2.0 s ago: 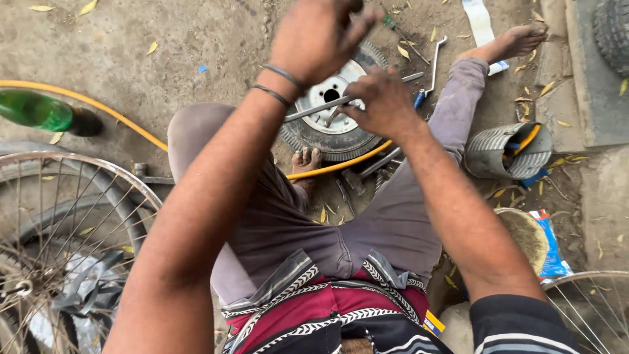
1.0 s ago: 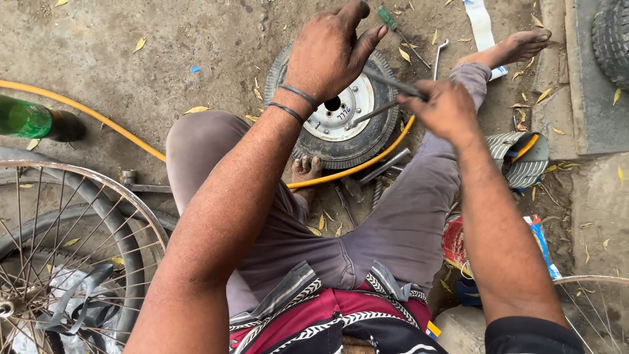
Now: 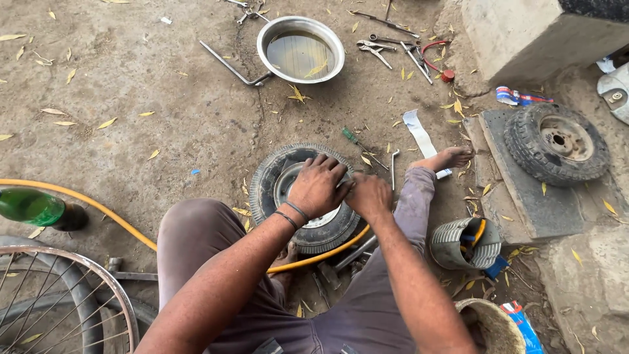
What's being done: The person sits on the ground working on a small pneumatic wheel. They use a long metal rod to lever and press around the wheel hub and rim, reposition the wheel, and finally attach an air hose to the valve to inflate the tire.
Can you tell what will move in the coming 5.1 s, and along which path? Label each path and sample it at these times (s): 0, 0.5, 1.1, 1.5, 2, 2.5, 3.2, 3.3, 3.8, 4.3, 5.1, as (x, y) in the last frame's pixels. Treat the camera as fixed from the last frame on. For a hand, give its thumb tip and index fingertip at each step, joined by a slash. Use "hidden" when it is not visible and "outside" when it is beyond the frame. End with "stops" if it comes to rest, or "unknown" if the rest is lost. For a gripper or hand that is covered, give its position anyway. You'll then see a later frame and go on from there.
metal T-handle socket wrench: (346, 184) (353, 202) (341, 206) (344, 208) (341, 189) (344, 192) (346, 201) (346, 197) (343, 208) (338, 216) (374, 195)
left hand: (350, 187)/(339, 175) (332, 155)/(323, 142) (328, 143)/(318, 142) (333, 156)/(323, 152) (353, 193)/(343, 175) (364, 152)/(357, 145) (375, 169)/(382, 154) (376, 167)/(384, 150) (360, 163)/(371, 143) (370, 171)/(380, 152) (320, 149)/(312, 132)
right hand: (349, 192)/(354, 184) (342, 204)/(358, 197) (337, 212)/(349, 206) (335, 216)/(339, 212) (358, 196)/(371, 189) (353, 223)/(363, 235) (328, 228)/(333, 232) (327, 226)/(333, 231) (325, 250)/(332, 247) (315, 237)/(323, 237) (372, 220)/(367, 215)

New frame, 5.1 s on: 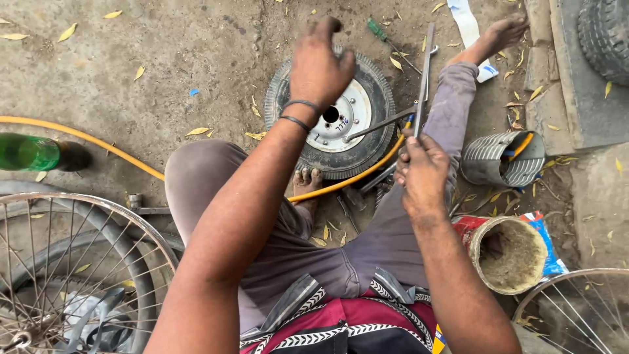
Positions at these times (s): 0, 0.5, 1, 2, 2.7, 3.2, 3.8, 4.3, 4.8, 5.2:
metal T-handle socket wrench: (415, 110) (403, 99) (393, 97) (381, 95) (396, 92) (402, 82) (395, 60) (368, 60) (387, 79) (388, 65)
left hand: (348, 51)/(338, 26) (366, 60)/(359, 27) (374, 63)/(354, 47) (402, 66)/(385, 50) (326, 43)/(315, 28) (339, 53)/(327, 39) (347, 53)/(337, 45) (338, 46)/(329, 34) (337, 50)/(328, 43) (389, 74)/(363, 71)
right hand: (410, 141)/(404, 135) (408, 131)/(410, 119) (394, 124)/(392, 131) (361, 122)/(363, 127) (385, 89)/(387, 84) (396, 84)/(395, 81) (398, 65)/(400, 50) (368, 67)/(369, 54) (392, 83)/(383, 63) (389, 79)/(399, 46)

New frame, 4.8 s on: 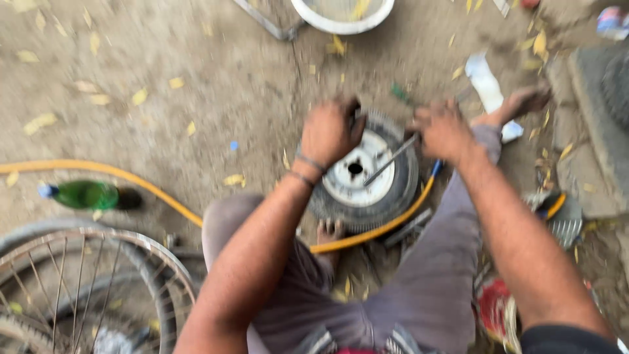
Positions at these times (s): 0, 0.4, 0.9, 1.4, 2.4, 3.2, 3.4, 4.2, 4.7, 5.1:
metal T-handle socket wrench: (411, 140) (411, 129) (407, 122) (405, 125) (443, 151) (397, 104) (395, 110) (410, 91) (400, 122) (356, 114)
left hand: (364, 119)/(356, 113) (412, 139)/(388, 135) (400, 122)/(376, 113) (397, 116)/(371, 105) (385, 115)/(377, 107) (402, 140)/(384, 107) (399, 133)/(379, 111) (311, 74)/(302, 78) (362, 69)/(347, 71) (381, 116)/(350, 87)
right hand: (416, 143)/(407, 126) (413, 140)/(421, 112) (411, 127)/(446, 124) (414, 136)/(443, 131) (434, 149)/(453, 149) (394, 116)/(410, 88) (388, 121)/(414, 101) (409, 94)/(419, 92) (389, 117)/(409, 108) (357, 113)/(353, 96)

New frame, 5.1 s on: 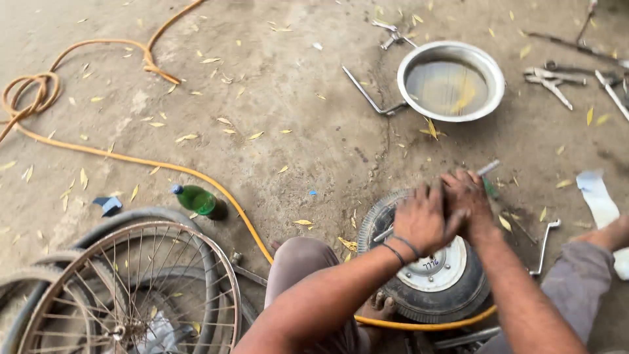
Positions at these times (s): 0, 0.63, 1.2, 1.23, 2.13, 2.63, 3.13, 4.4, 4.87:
metal T-handle socket wrench: (437, 202) (446, 198) (442, 196) (441, 198) (534, 291) (509, 262) (516, 288) (426, 201) (427, 206)
left hand: (463, 212)/(438, 177) (456, 226)/(435, 198) (459, 219)/(430, 205) (459, 220)/(431, 206) unknown
right hand: (439, 200)/(439, 184) (447, 203)/(480, 199) (453, 206)/(480, 201) (454, 207)/(480, 202) (529, 277)/(531, 290) (506, 255)/(516, 266) (518, 279)/(518, 283) (433, 198)/(454, 190) (436, 215)/(462, 216)

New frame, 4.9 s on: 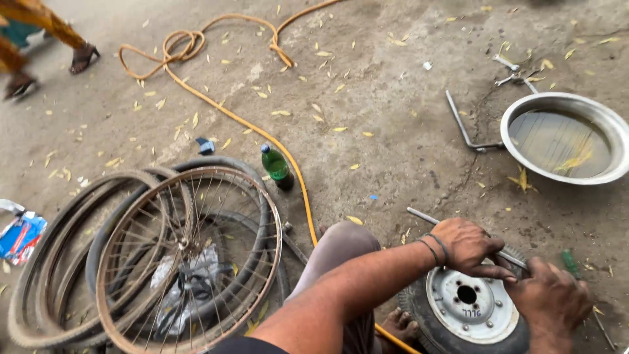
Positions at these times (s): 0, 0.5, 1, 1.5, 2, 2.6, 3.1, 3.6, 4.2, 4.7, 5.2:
metal T-handle socket wrench: (494, 253) (491, 268) (496, 301) (496, 299) (481, 284) (488, 281) (487, 285) (482, 278) (462, 288) (496, 347) (532, 344)
left hand: (507, 280)/(484, 255) (506, 267)/(507, 247) (507, 209)/(493, 211) (513, 218)/(496, 222) (524, 293)/(499, 270) (525, 282)/(493, 271) (520, 285)/(499, 275) (532, 285)/(505, 274) (511, 293)/(511, 270) unknown
right hand: (500, 267)/(531, 280) (477, 265)/(492, 248) (489, 296)/(501, 301) (491, 299)/(502, 305) (479, 293)/(491, 283) (501, 307)/(527, 334) (494, 318)/(520, 337) (484, 309)/(500, 322) (455, 295)/(469, 303) (483, 342)/outside (514, 340)/(517, 342)

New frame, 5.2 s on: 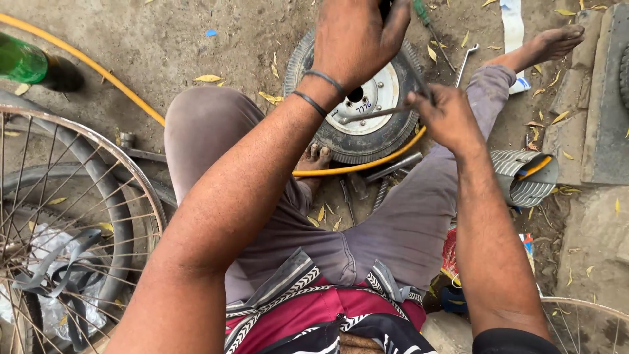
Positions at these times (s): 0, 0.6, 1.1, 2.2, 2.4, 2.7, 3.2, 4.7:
metal T-handle socket wrench: (418, 98) (382, 90) (387, 95) (425, 114) (435, 106) (412, 113) (416, 116) (429, 88)
right hand: (404, 104)/(405, 104) (390, 125)/(391, 127) (412, 113)/(414, 96) (419, 119)/(432, 126) (424, 112)/(435, 117) (405, 125)/(412, 117) (414, 147)/(416, 130) (422, 102)/(429, 92)

